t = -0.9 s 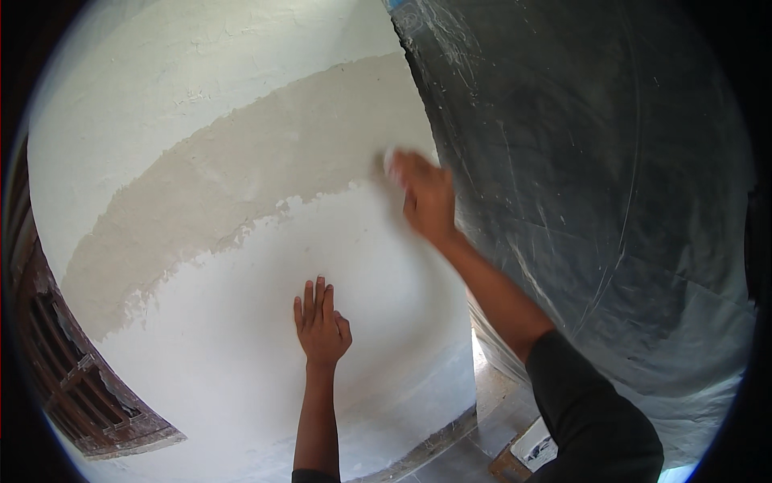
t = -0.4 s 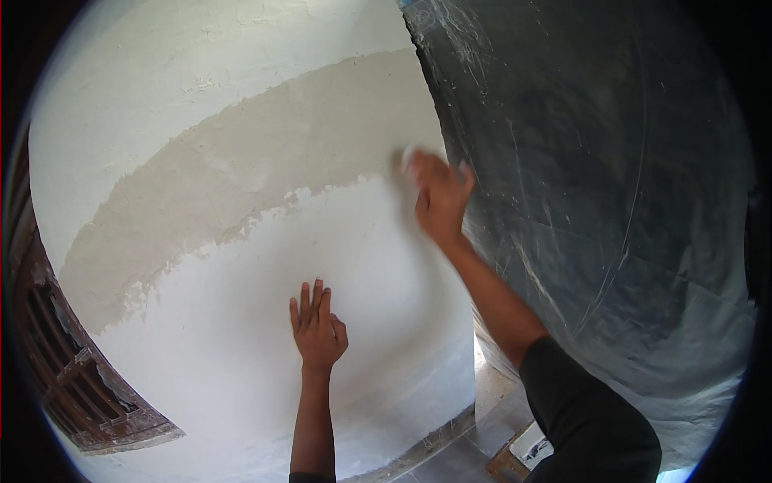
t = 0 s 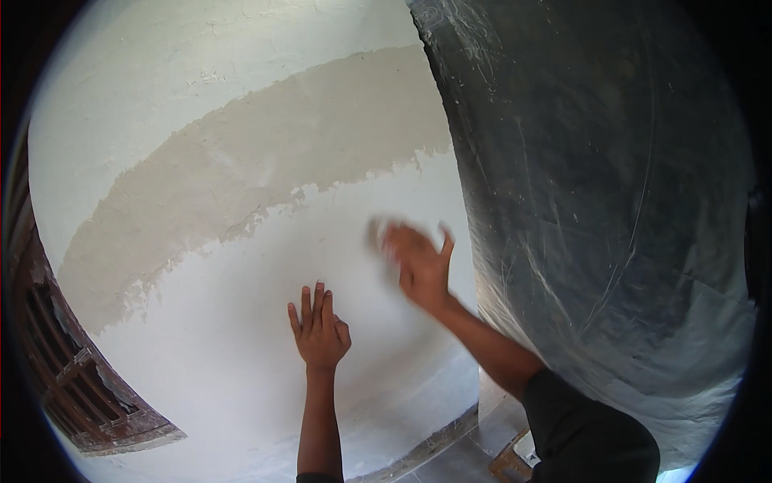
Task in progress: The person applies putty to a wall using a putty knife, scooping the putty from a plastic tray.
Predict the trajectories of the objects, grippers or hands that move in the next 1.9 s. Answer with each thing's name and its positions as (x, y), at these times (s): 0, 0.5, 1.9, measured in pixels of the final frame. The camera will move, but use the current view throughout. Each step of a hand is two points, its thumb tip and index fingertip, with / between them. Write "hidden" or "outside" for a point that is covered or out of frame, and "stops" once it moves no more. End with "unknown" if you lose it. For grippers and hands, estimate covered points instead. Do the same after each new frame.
small whitish piece of sandpaper: (387, 235) (399, 161) (550, 424)
left hand: (330, 316)/(325, 292) (331, 316)/(329, 293) (492, 460)/(483, 443)
right hand: (402, 259)/(386, 241) (410, 186)/(401, 162) (558, 419)/(554, 418)

